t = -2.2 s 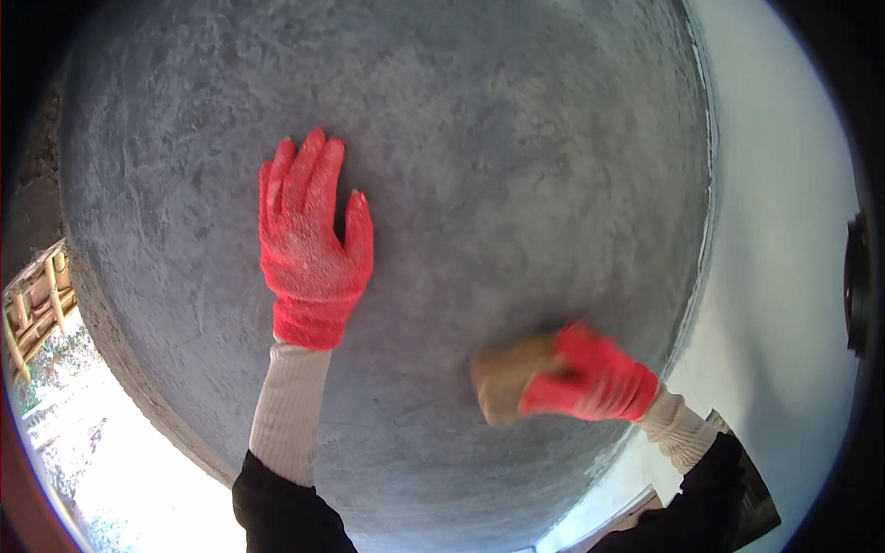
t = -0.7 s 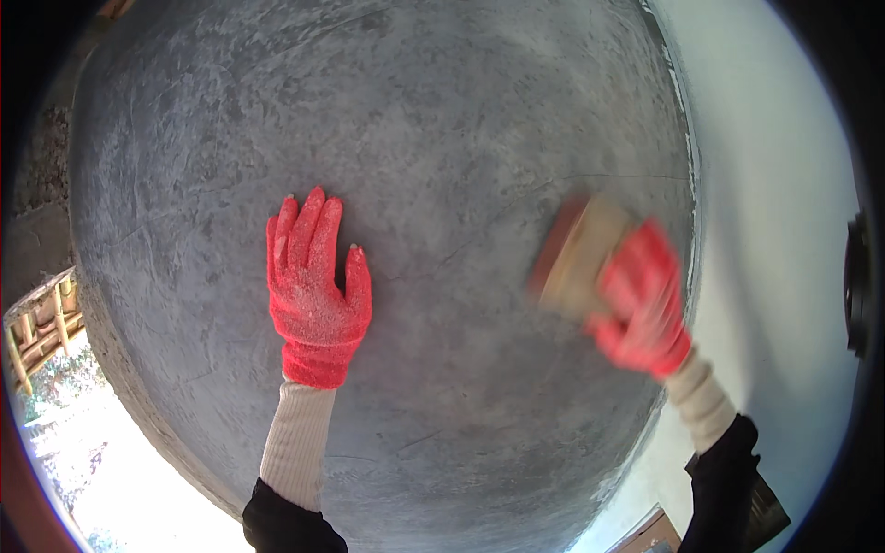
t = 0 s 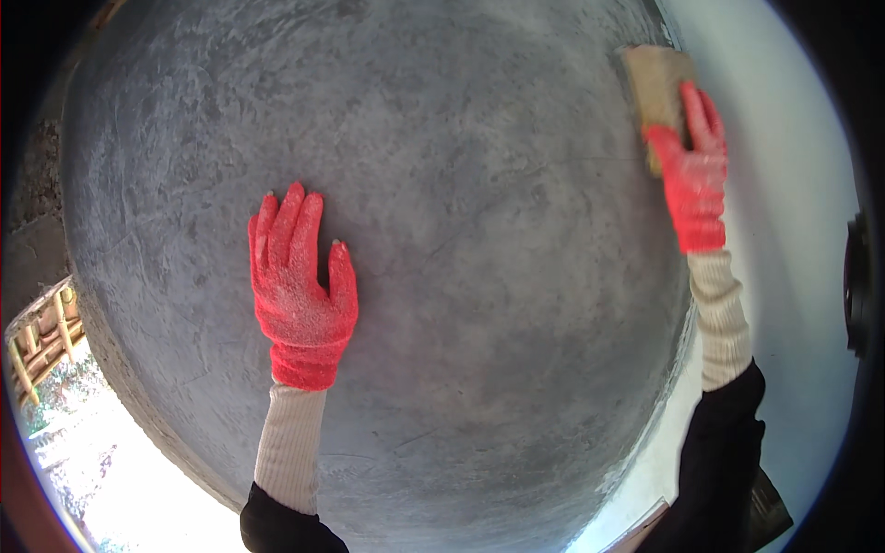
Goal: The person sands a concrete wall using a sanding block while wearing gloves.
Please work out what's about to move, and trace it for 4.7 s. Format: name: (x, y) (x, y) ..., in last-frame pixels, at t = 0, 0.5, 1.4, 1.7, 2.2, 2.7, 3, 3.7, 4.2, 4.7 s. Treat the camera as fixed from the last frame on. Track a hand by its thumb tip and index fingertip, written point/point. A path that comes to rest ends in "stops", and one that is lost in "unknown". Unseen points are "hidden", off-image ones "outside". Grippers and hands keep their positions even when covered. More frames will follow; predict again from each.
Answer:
wooden sanding block: (661, 104) (530, 372) (605, 191) (513, 431) (520, 366) (608, 181) (550, 329) (523, 416) (310, 154) (326, 353)
left hand: (324, 241)/(315, 191) (325, 245)/(315, 196) (325, 242)/(317, 193) (324, 241)/(316, 191) (325, 241)/(315, 193) (323, 241)/(314, 193) (330, 247)/(318, 198) (512, 431)/(542, 370) (342, 207)/(293, 134) (342, 379)/(267, 348)
right hand: (653, 125)/(684, 81) (563, 391)/(546, 376) (623, 242)/(639, 188) (543, 426)/(531, 428) (555, 371)/(547, 360) (611, 254)/(626, 201) (582, 351)/(569, 335) (532, 422)/(508, 383) (591, 319)/(607, 261) (593, 317)/(589, 286)

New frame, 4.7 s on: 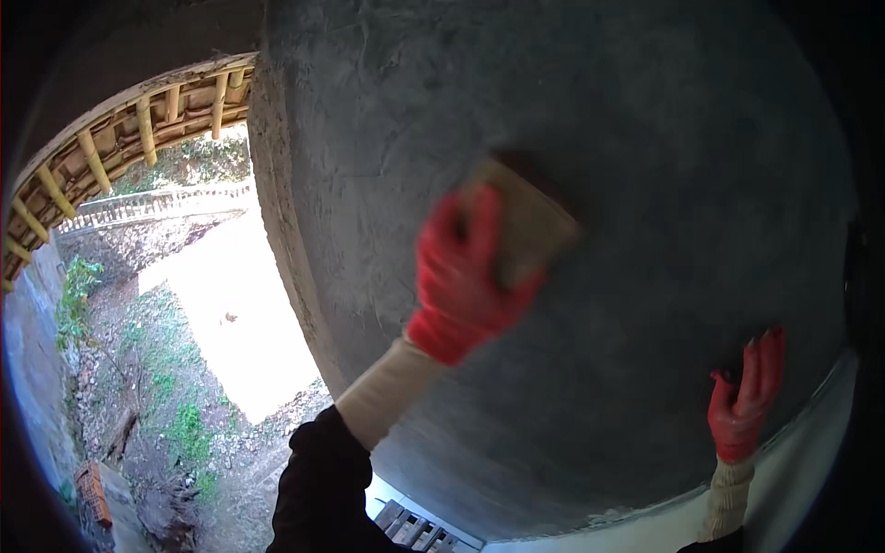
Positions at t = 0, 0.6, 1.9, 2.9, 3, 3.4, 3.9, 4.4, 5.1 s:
wooden sanding block: (517, 221) (391, 253) (347, 270) (398, 253) (369, 249) (577, 359) (667, 314) (636, 390) (711, 364)
left hand: (512, 256)/(463, 181) (438, 268)/(363, 238) (383, 275)/(321, 271) (433, 289)/(371, 249) (400, 264)/(332, 234) (574, 374)/(583, 319) (556, 312)/(527, 226) (632, 164)/(628, 88) (639, 168)/(650, 110)
right hand: (734, 365)/(756, 332) (737, 362)/(752, 332) (733, 154)/(708, 87) (678, 143)/(652, 79) (664, 140)/(636, 78) (586, 390)/(598, 304) (662, 349)/(716, 287) (629, 414)/(658, 371) (683, 383)/(751, 350)

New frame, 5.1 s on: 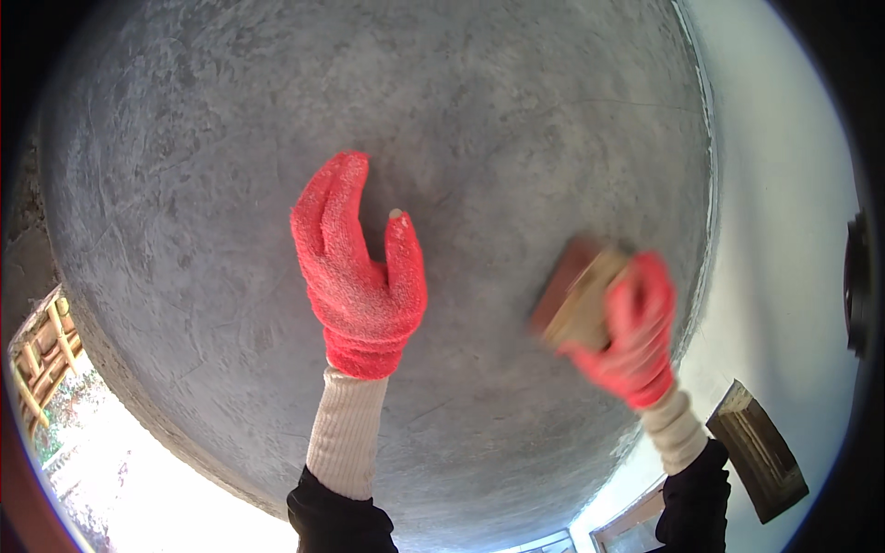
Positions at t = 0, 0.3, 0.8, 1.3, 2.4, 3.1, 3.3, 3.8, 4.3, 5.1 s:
wooden sanding block: (585, 297) (587, 301) (686, 176) (671, 178) (674, 185) (658, 230) (529, 400) (530, 381) (564, 332) (532, 380)
left hand: (387, 213)/(360, 157) (385, 209)/(361, 152) (382, 211)/(366, 154) (391, 210)/(374, 155) (385, 214)/(374, 162) (391, 200)/(381, 149) (396, 199)/(380, 148) (385, 201)/(378, 150) (383, 202)/(375, 153) (387, 213)/(380, 162)
right hand: (575, 327)/(611, 261) (568, 336)/(613, 293) (646, 206)/(708, 170) (636, 223)/(690, 171) (650, 214)/(707, 163) (626, 261)/(687, 215) (529, 424)/(532, 396) (528, 392)/(539, 369) (558, 355)/(586, 312) (541, 390)/(545, 370)

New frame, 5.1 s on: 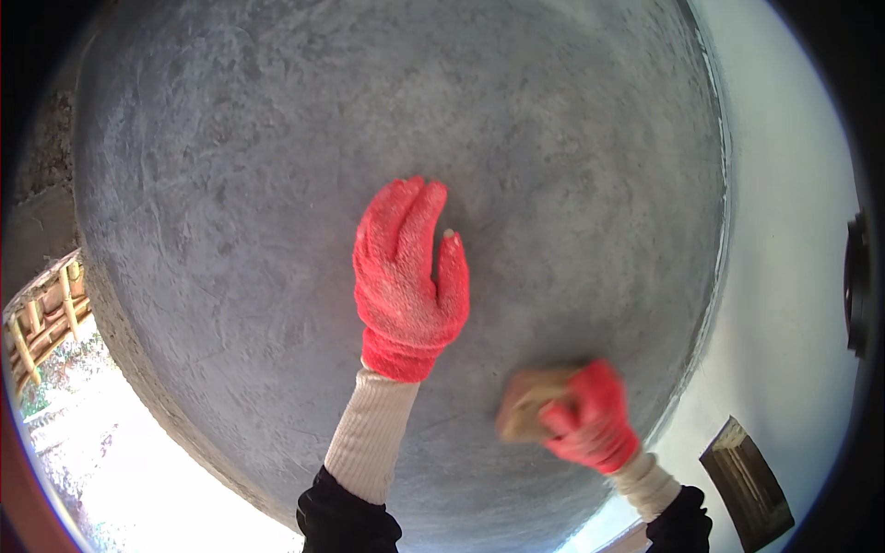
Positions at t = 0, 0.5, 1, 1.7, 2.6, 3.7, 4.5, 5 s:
wooden sanding block: (542, 404) (517, 432) (547, 404) (536, 421) (701, 278) (654, 307) (664, 316) (683, 308)
left hand: (435, 232)/(437, 184) (453, 232)/(448, 184) (452, 216)/(452, 174) (472, 222)/(461, 183) (464, 224)/(461, 182) stops
right hand: (549, 414)/(556, 395) (523, 443)/(524, 429) (546, 420)/(566, 393) (545, 425)/(539, 417) (669, 285)/(728, 262) (629, 336)/(686, 296) (628, 341)/(692, 308) (653, 317)/(719, 293)

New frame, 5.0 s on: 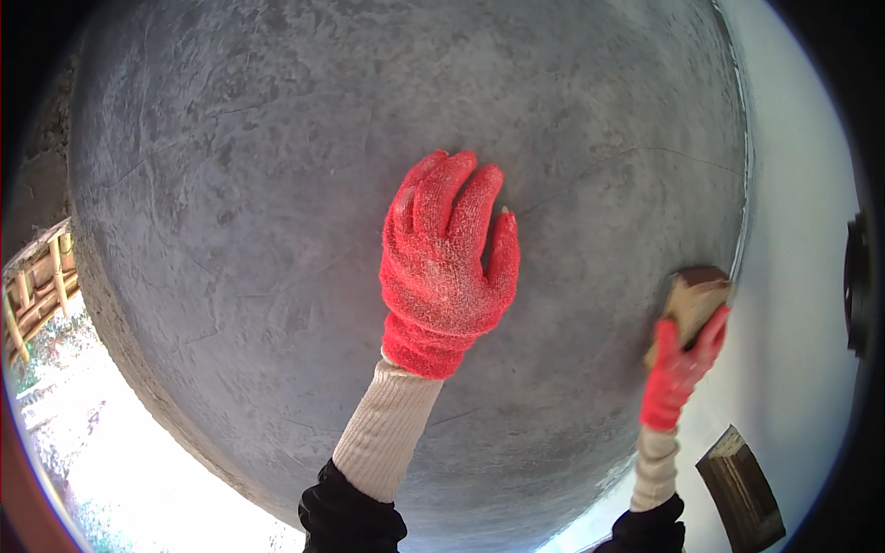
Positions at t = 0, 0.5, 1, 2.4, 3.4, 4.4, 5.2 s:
wooden sanding block: (690, 311) (699, 302) (635, 330) (646, 330) (702, 310) (550, 388) (695, 323)
right hand: (660, 319)/(725, 299) (680, 301)/(733, 292) (612, 358)/(667, 319) (613, 361)/(666, 333) (665, 320)/(727, 301) (554, 408)/(582, 381) (664, 330)/(715, 318)

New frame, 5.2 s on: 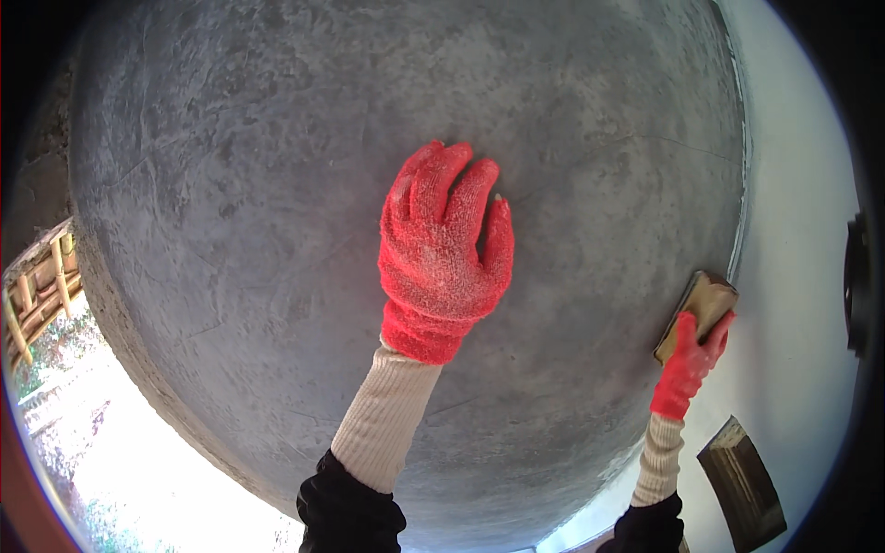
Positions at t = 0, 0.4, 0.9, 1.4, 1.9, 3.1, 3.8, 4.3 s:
wooden sanding block: (697, 314) (591, 338) (568, 413) (576, 412) (609, 354) (545, 413) (558, 405) (539, 416)
right hand: (665, 319)/(717, 309) (582, 362)/(630, 321) (574, 408)/(594, 388) (580, 416)/(588, 396) (607, 371)/(633, 350) (551, 417)/(561, 403) (560, 422)/(574, 397) (543, 418)/(561, 395)

